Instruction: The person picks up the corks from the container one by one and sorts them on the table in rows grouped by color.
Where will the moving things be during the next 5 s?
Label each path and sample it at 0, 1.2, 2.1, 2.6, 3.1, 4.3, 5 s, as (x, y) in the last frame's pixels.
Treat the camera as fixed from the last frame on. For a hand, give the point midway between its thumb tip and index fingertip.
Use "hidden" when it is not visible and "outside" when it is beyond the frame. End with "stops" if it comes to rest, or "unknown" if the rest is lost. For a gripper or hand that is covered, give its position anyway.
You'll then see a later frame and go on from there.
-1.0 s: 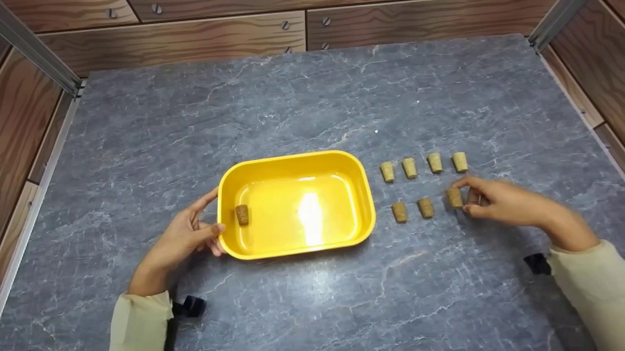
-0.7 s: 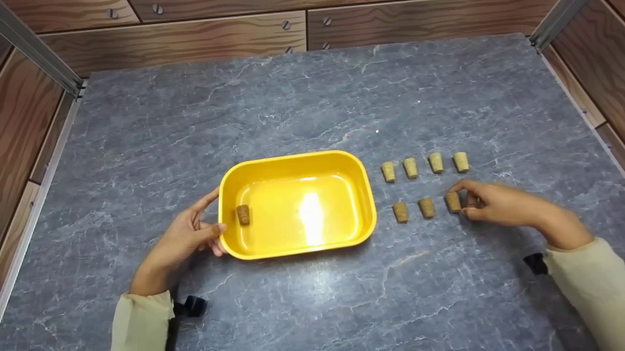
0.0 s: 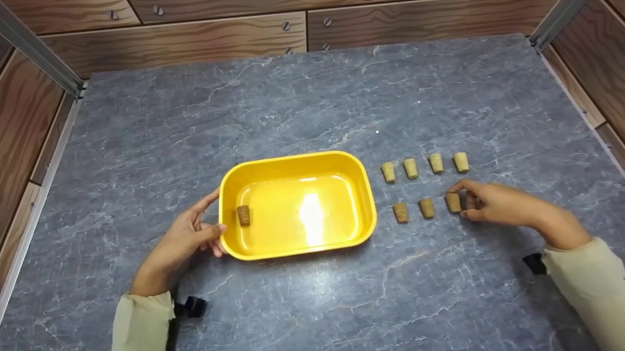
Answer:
dark brown cork: (243, 215) (243, 215) (243, 215) (243, 215) (243, 215) (243, 212) (287, 187)
right hand: (459, 208) (413, 179) (287, 171) (259, 197) (259, 212) (259, 223) (299, 196)

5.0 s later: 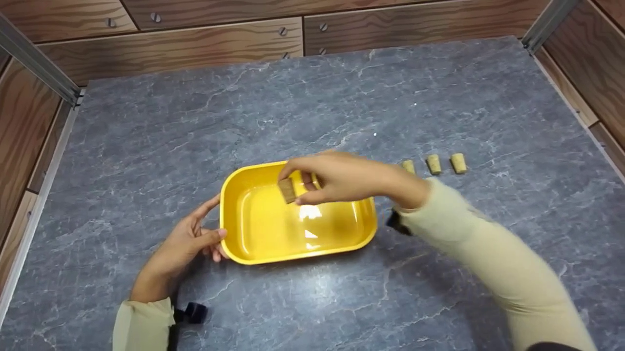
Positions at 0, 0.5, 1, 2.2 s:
dark brown cork: (287, 190) (385, 160) (480, 164) (484, 197)
right hand: (299, 199) (392, 171) (483, 173) (488, 202)

